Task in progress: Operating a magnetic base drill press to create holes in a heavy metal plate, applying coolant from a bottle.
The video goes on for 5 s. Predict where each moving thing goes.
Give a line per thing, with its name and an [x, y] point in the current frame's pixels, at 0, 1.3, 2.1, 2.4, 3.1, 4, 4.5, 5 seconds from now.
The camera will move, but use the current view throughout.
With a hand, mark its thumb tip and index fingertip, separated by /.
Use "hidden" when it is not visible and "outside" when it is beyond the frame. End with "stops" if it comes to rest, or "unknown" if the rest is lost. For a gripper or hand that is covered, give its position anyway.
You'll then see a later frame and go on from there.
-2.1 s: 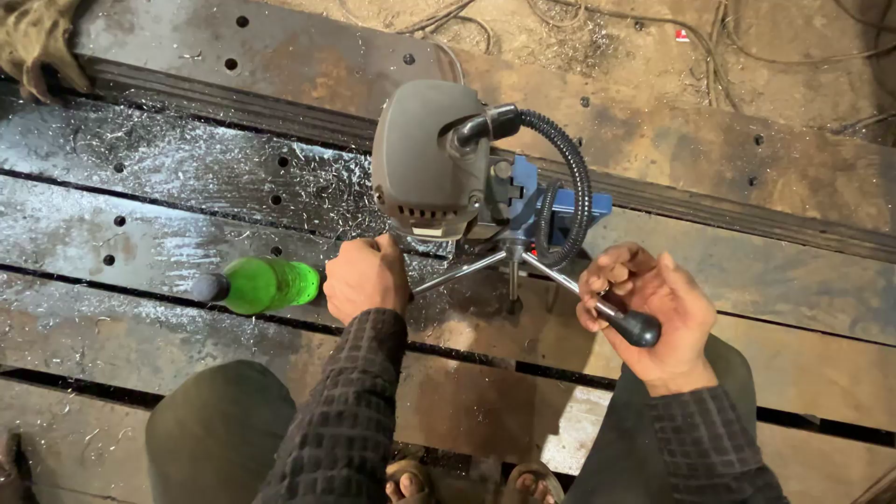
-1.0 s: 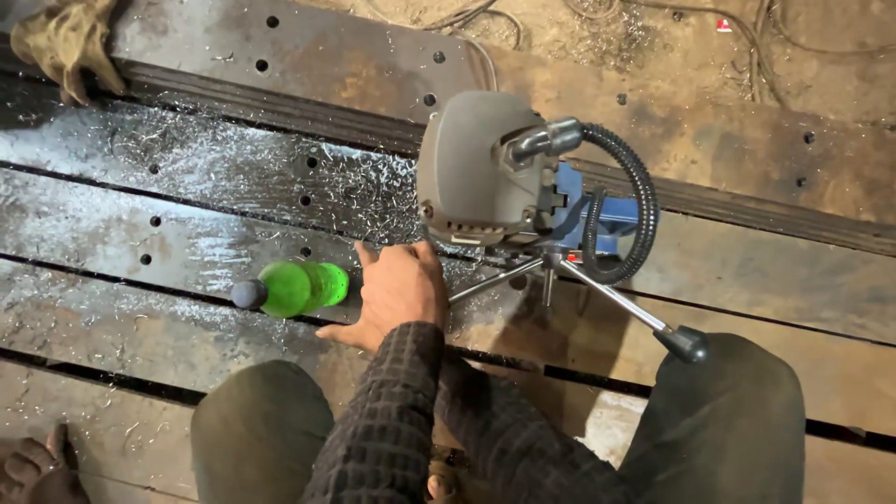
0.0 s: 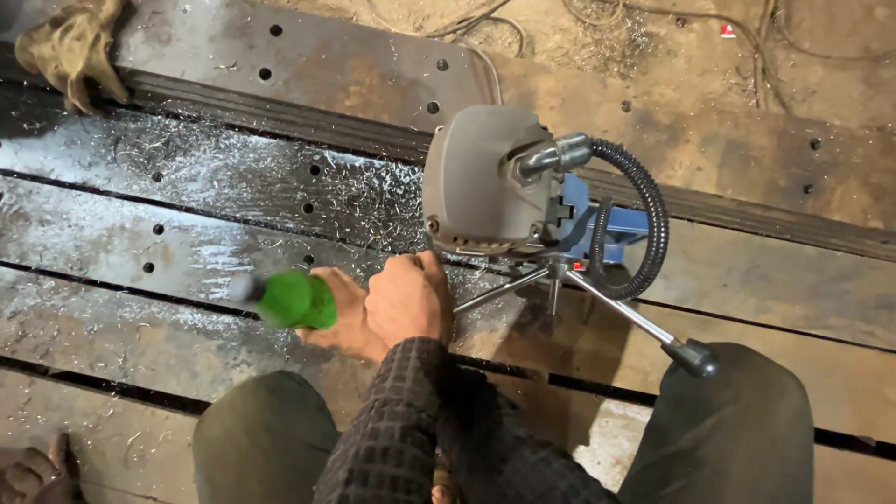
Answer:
green plastic bottle: [291, 300] [455, 367] [459, 375] [459, 375] [483, 376] [476, 431] stops
right hand: [409, 334]/[407, 316] [449, 349]/[444, 336] [451, 344]/[448, 346] [451, 341]/[447, 343] [465, 377]/[490, 357] [454, 445]/[482, 377] [462, 445]/[489, 376] [674, 308]/[660, 302]

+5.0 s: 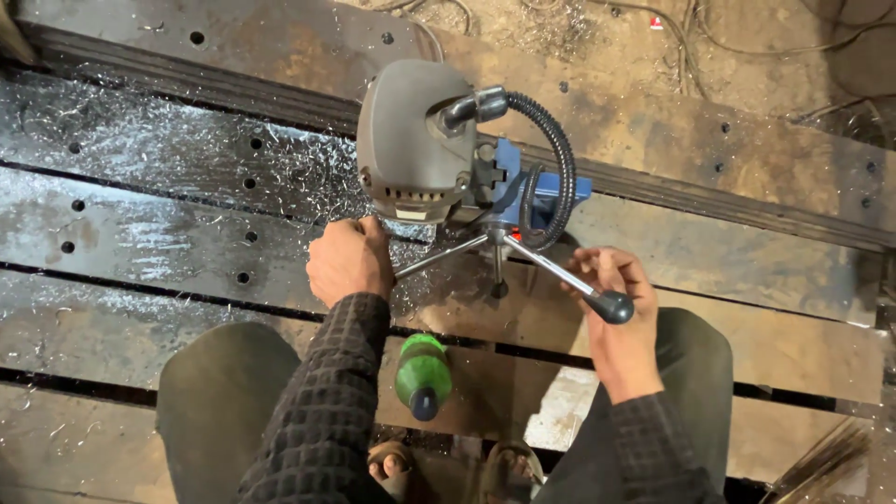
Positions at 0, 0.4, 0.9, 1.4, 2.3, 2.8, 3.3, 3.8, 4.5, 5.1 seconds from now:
three-spoke drill feed handle: [497, 234] [501, 234] [498, 231] [497, 235] [504, 241] [501, 232] [494, 222] [494, 221] [497, 215] [498, 214]
left hand: [371, 219]/[364, 235] [371, 216]/[362, 231] [371, 215]/[365, 230] [370, 215]/[364, 230] [372, 212]/[362, 229] [375, 206]/[364, 217] [369, 192]/[364, 207] [378, 200]/[378, 211] [384, 216]/[376, 234] [376, 211]/[363, 225]
right hand: [607, 260]/[595, 256] [684, 259]/[644, 257] [632, 258]/[602, 283] [631, 263]/[604, 287] [634, 267]/[607, 289] [615, 251]/[590, 278] [606, 235]/[585, 261] [603, 231]/[586, 253] [607, 228]/[585, 252] [610, 227]/[585, 250]

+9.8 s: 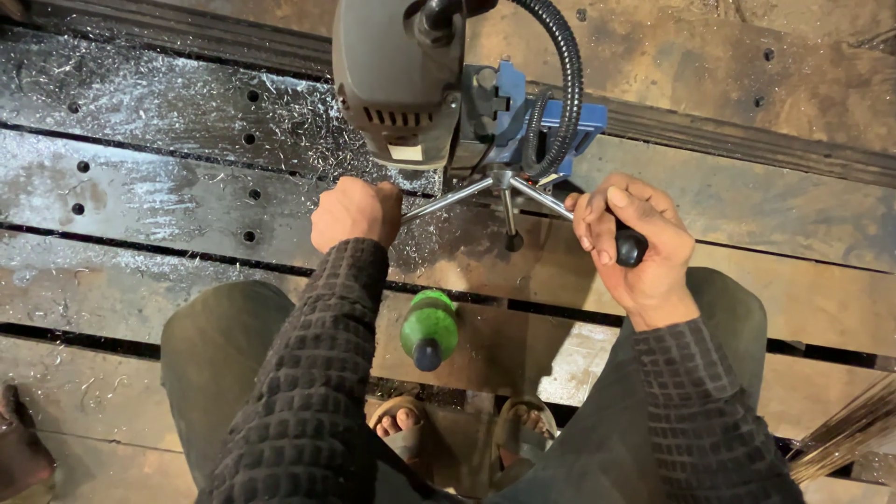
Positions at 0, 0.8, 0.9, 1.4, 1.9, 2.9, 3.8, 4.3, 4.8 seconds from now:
green plastic bottle: [428, 328] [428, 328] [428, 328] [428, 328] [428, 328] [428, 328] [425, 321] [420, 290] [417, 291]
right hand: [623, 189]/[601, 218] [625, 192]/[602, 220] [624, 191]/[601, 220] [626, 192]/[601, 219] [676, 196]/[628, 192] [438, 388]/[462, 276] [409, 300]/[415, 298] [412, 247]/[407, 262] [412, 248]/[408, 262]

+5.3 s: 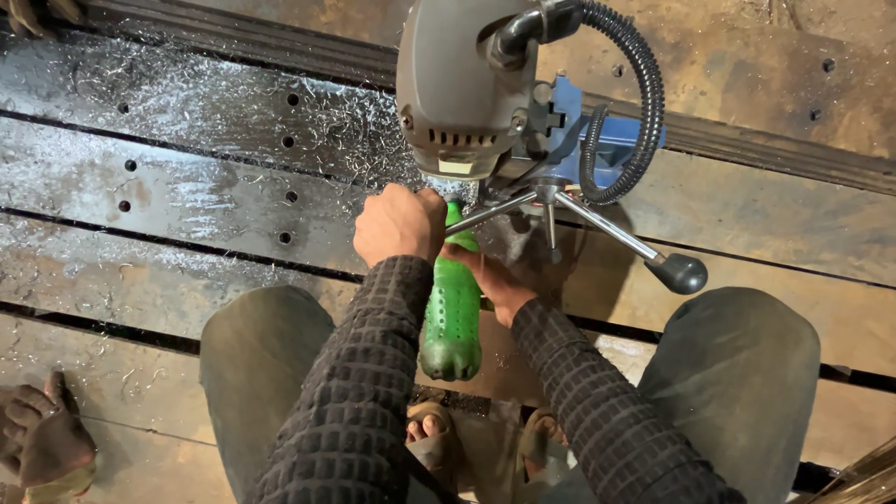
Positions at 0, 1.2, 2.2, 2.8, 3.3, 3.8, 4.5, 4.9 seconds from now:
green plastic bottle: [452, 294] [452, 292] [493, 287] [496, 280] stops
left hand: [423, 193]/[407, 212] [423, 194]/[409, 211] [429, 189]/[411, 209] [430, 190]/[411, 210] [431, 193]/[412, 210] [426, 192]/[418, 212] [413, 190]/[403, 206] [398, 175]/[390, 195]
right hand: [447, 250]/[444, 262] [449, 249]/[445, 261] [462, 310]/[508, 265] [581, 297]/[585, 284] [697, 259]/[681, 257] [741, 229]/[682, 288] [725, 224]/[680, 277] [724, 227]/[675, 276]

